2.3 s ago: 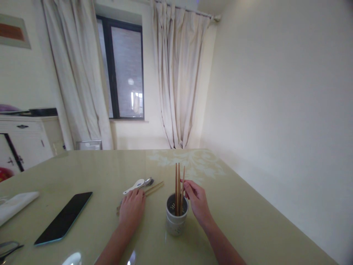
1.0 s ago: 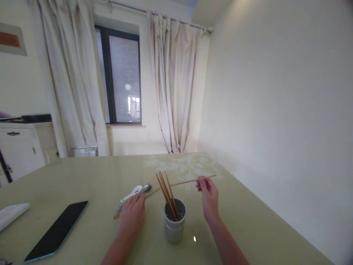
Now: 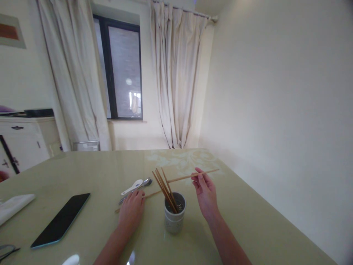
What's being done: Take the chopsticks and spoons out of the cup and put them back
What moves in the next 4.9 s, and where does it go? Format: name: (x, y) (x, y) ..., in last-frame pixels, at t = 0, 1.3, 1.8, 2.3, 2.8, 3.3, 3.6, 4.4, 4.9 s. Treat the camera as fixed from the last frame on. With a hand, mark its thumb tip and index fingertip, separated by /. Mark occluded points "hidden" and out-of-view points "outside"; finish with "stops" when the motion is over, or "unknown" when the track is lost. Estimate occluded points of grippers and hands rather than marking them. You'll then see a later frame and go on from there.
wooden chopstick: (193, 176) (177, 188) (176, 189) (175, 191) stops
wooden chopstick: (141, 198) (141, 198) (141, 198) (141, 198) (146, 197) (162, 193) (176, 185) (204, 174) (188, 182)
left hand: (142, 196)/(144, 197) (165, 196)/(164, 199) (167, 196)/(168, 196) (167, 194)/(167, 195) (146, 199)/(149, 199) (162, 196)/(166, 195) (160, 195)/(166, 190) (162, 202)/(165, 195) (165, 205)/(169, 198)
right hand: (199, 174)/(197, 169) (176, 186)/(174, 188) (174, 189)/(174, 194) (170, 194)/(173, 198) (180, 184)/(171, 195) (171, 189)/(168, 195) (179, 182)/(177, 183) (207, 173)/(208, 168) (189, 179)/(188, 175)

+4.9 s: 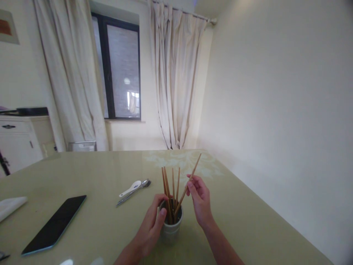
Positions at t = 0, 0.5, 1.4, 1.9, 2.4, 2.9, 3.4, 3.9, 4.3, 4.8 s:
wooden chopstick: (188, 184) (182, 191) (180, 190) (180, 190) (180, 190) hidden hidden hidden hidden hidden
short metal spoon: (140, 187) (140, 187) (140, 187) (145, 194) (166, 196) (205, 179) (178, 202) (166, 208) stops
long metal spoon: (132, 193) (132, 193) (132, 193) (132, 193) (132, 193) (141, 198) (151, 195) (163, 193) (176, 191) (196, 189)
left hand: (164, 208)/(168, 200) (149, 191)/(150, 193) (138, 197)/(138, 191) (139, 197)/(139, 196) (159, 200)/(163, 199) (140, 198)/(143, 195) (152, 196)/(153, 199) (163, 198)/(166, 199) (159, 194)/(162, 194) (159, 206)/(160, 205)
right hand: (189, 181)/(187, 177) (180, 188)/(182, 194) (186, 185)/(181, 197) (186, 184)/(180, 197) (174, 189)/(173, 199) (212, 172)/(208, 173) (177, 194)/(177, 194) (179, 187)/(178, 190) (187, 180)/(184, 184) (207, 177)/(202, 176)

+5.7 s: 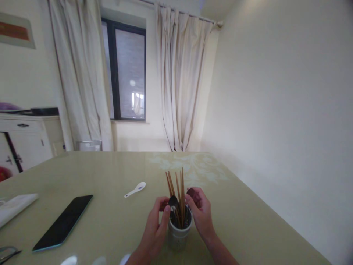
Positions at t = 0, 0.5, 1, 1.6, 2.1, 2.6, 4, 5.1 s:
grey utensil cup: (179, 229) (179, 229) (179, 229) (179, 229) (179, 229) (176, 224) (185, 208) (213, 192)
short metal spoon: (175, 208) (176, 205) (176, 205) (176, 205) (176, 205) (176, 205) (187, 190) (216, 178)
long metal spoon: (187, 206) (189, 211) (189, 211) (189, 211) hidden hidden (200, 196) (223, 185)
white ceramic spoon: (136, 190) (136, 190) (135, 191) (160, 181) (187, 206) (184, 209) hidden (214, 185)
bunch of wooden chopsticks: (178, 197) (178, 197) (178, 197) (178, 197) (178, 197) (178, 197) (195, 184) (224, 175)
left hand: (169, 206)/(172, 203) (134, 194)/(137, 185) (129, 197)/(132, 192) (148, 199)/(152, 192) (167, 227)/(178, 220) (178, 222)/(163, 191) (180, 229)/(174, 196) unknown
right hand: (186, 194)/(187, 194) (205, 190)/(190, 193) (204, 188)/(190, 194) (216, 188)/(202, 188) (193, 198)/(195, 192) (191, 201)/(187, 198) (183, 202)/(182, 203) (155, 209)/(156, 204)

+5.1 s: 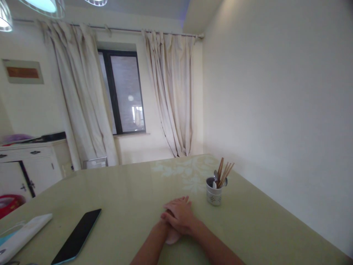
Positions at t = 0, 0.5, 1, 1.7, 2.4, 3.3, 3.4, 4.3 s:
grey utensil cup: (215, 191) (215, 191) (215, 191) (216, 192) (182, 201) (163, 221) stops
short metal spoon: (216, 178) (216, 178) (216, 178) (217, 177) (181, 186) (157, 209) (157, 209) (157, 205)
long metal spoon: (223, 184) (223, 184) (223, 184) (225, 183) (191, 185) (167, 197) stops
white ceramic spoon: (215, 185) (215, 185) (215, 185) hidden hidden (166, 209) stops
bunch of wooden chopsticks: (223, 174) (223, 174) (223, 174) (223, 171) (184, 176) (152, 184) (149, 180) hidden
right hand: (161, 216)/(161, 212) (158, 217)/(167, 214) (164, 210)/(168, 207) (210, 184)/(206, 181) (180, 198)/(177, 199) (161, 225)/(162, 223) stops

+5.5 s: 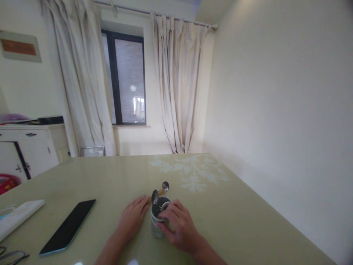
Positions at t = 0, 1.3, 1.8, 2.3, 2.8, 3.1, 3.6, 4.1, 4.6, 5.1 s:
long metal spoon: (165, 195) (165, 195) (165, 195) (167, 200) (168, 200) (168, 200) (171, 200) (187, 184) (175, 184) (163, 192)
left hand: (146, 205)/(151, 199) (153, 208)/(158, 198) (152, 207)/(159, 197) (155, 208)/(163, 203) (150, 209)/(152, 198) (151, 208)/(154, 199) (151, 193)/(163, 196) unknown
right hand: (159, 223)/(158, 220) (183, 198)/(180, 195) (178, 204)/(171, 198) (176, 208)/(167, 196) (175, 209)/(167, 196) (175, 209)/(166, 197) (180, 205)/(172, 189) (203, 189)/(197, 175) (189, 189)/(184, 179) (182, 194)/(171, 186)

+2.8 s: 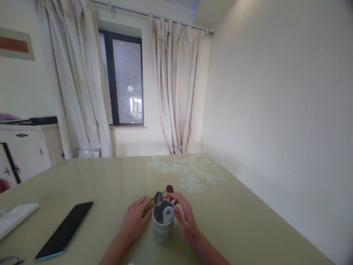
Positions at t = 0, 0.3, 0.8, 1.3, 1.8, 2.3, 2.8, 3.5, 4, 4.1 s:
short metal spoon: (159, 204) (159, 204) (159, 204) (159, 204) (159, 204) (159, 204) (159, 204) (171, 203) (182, 179) (181, 180)
long metal spoon: (169, 199) (168, 199) (172, 199) (187, 183) (174, 184) (162, 192) (144, 193) (148, 199) stops
left hand: (149, 210)/(151, 199) (150, 208)/(153, 200) (150, 193)/(163, 197) unknown
right hand: (175, 208)/(167, 196) (175, 208)/(166, 196) (180, 204)/(172, 188) (203, 188)/(196, 174) (188, 188)/(183, 179) (181, 194)/(170, 186) (189, 194)/(174, 194) (186, 197)/(169, 195) (197, 185)/(191, 176) (194, 186)/(189, 178)

